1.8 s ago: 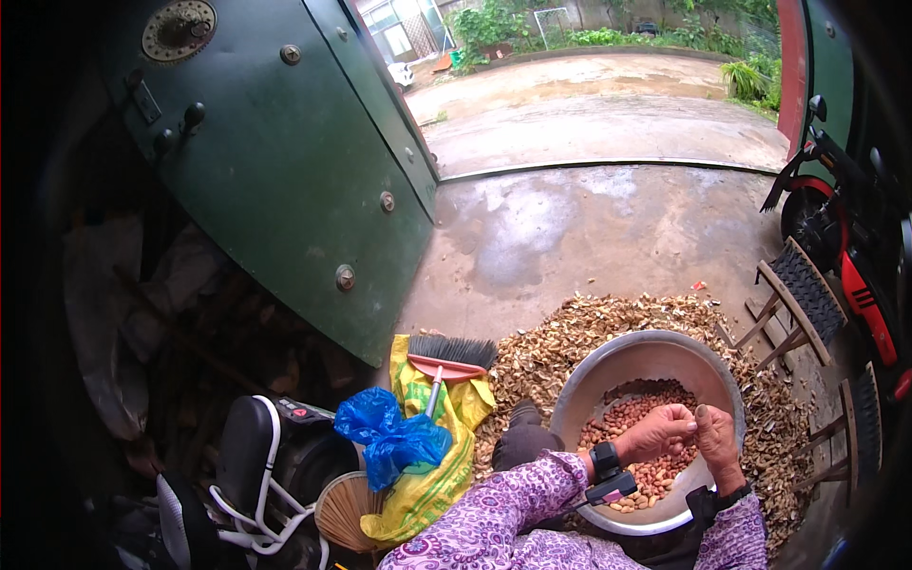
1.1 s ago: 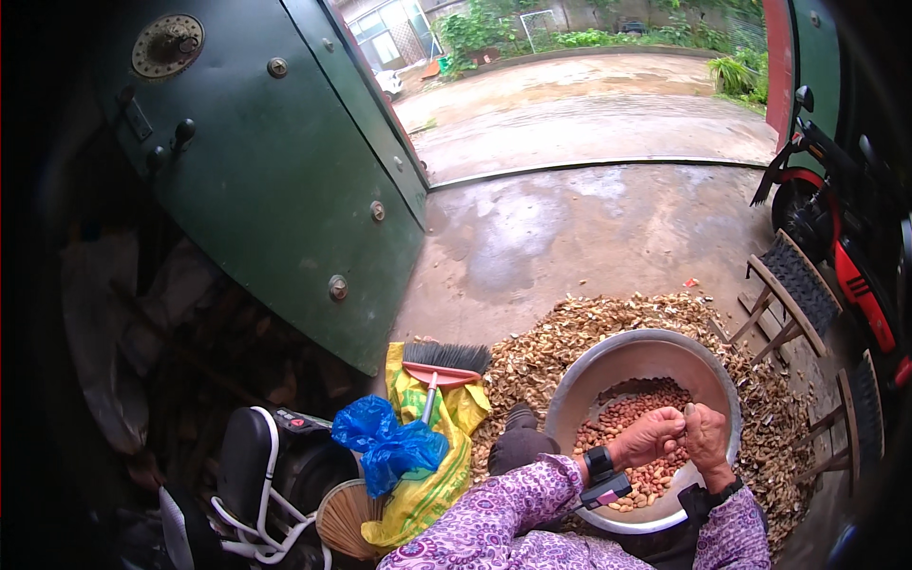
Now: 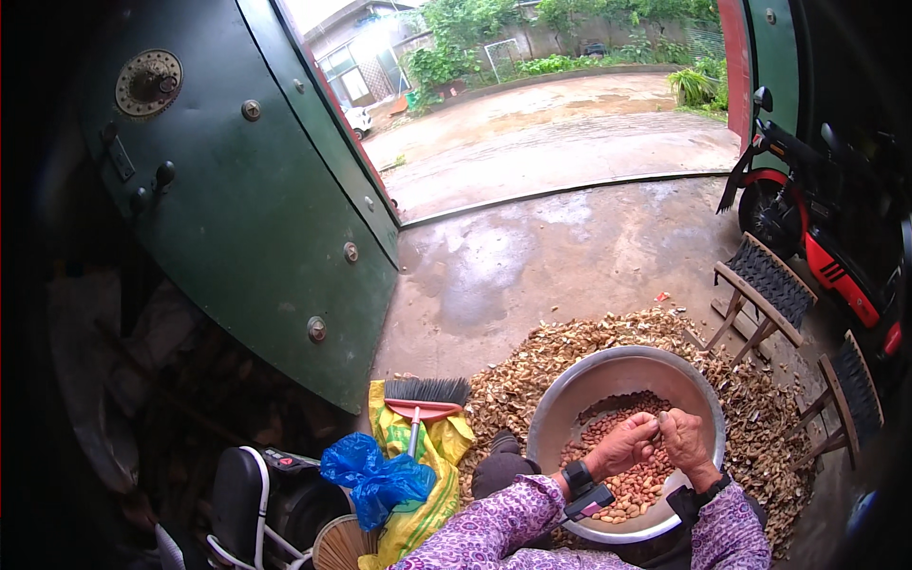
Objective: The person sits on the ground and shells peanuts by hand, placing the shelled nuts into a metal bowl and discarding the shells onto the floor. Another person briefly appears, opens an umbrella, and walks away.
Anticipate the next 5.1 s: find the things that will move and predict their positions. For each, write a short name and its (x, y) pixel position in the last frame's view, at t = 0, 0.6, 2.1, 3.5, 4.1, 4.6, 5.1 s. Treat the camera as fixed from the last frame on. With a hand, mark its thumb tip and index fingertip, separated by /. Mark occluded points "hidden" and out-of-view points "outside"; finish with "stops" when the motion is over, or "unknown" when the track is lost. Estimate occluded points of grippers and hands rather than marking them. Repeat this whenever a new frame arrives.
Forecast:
left hand: (653, 421)/(655, 427) (648, 424)/(655, 426) (646, 434)/(647, 434) (651, 445)/(654, 442) (650, 449)/(651, 450) (636, 421)/(640, 421) (615, 417)/(620, 419)
right hand: (664, 414)/(666, 429) (650, 436)/(665, 438) (652, 427)/(656, 429) (665, 422)/(661, 425) (795, 400)/(804, 382) (703, 426)/(706, 422) (670, 474)/(671, 466)

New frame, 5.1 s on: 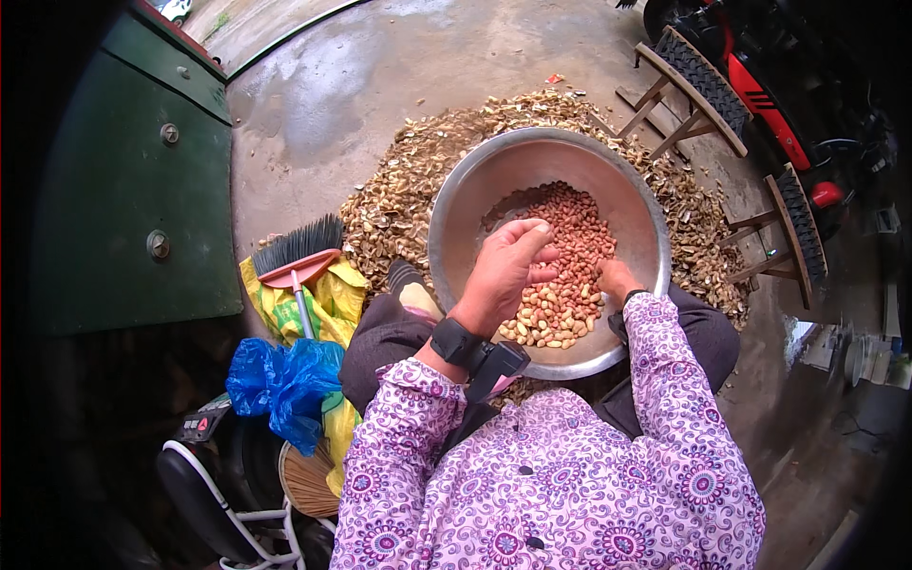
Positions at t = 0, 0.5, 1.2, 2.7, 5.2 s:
peanut pod: hidden hidden (579, 224) hidden (539, 233)
left hand: (545, 227)/(550, 226) (541, 226)/(547, 228) (576, 224)/(581, 225) (554, 218)/(557, 216) (531, 233)/(534, 227)
right hand: (601, 279)/(599, 269) (566, 308)/(566, 300) (598, 262)/(586, 232) (567, 273)/(570, 272) (544, 298)/(548, 298)

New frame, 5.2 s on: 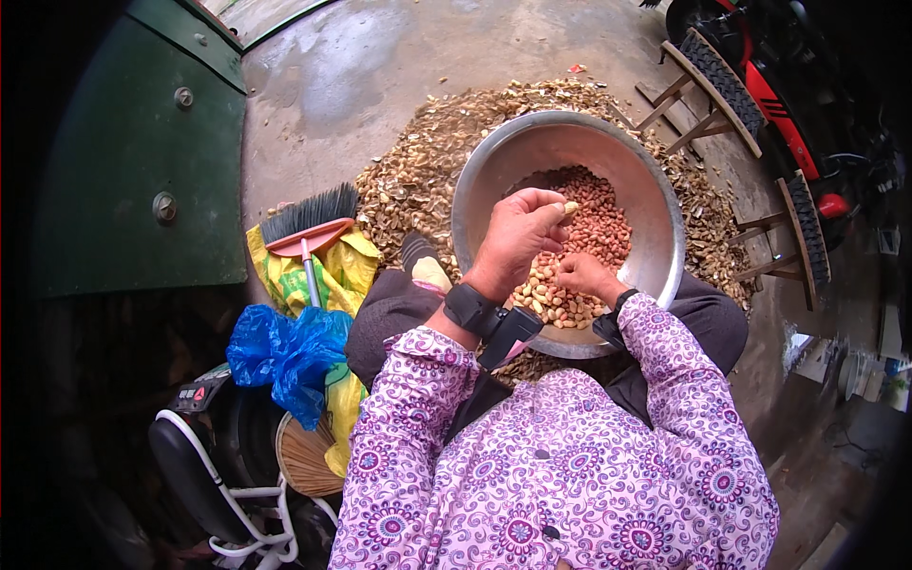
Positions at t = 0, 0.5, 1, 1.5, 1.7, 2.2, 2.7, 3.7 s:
peanut pod: (570, 208) (565, 211) (593, 195) (618, 210) (621, 206) (630, 207) (632, 204) (640, 202)
left hand: (563, 207)/(565, 202) (561, 212)/(564, 205) (591, 195)/(593, 191) (613, 209)/(618, 207) (617, 209)/(624, 208) (629, 215)/(635, 217) (635, 212)/(644, 210) (631, 210)/(643, 211)
right hand: (559, 280)/(563, 280) (543, 285)/(548, 286) (616, 231)/(612, 237) (655, 203)/(649, 204) (630, 201)/(625, 209) (632, 200)/(625, 206) (637, 198)/(618, 202) (652, 199)/(600, 211)

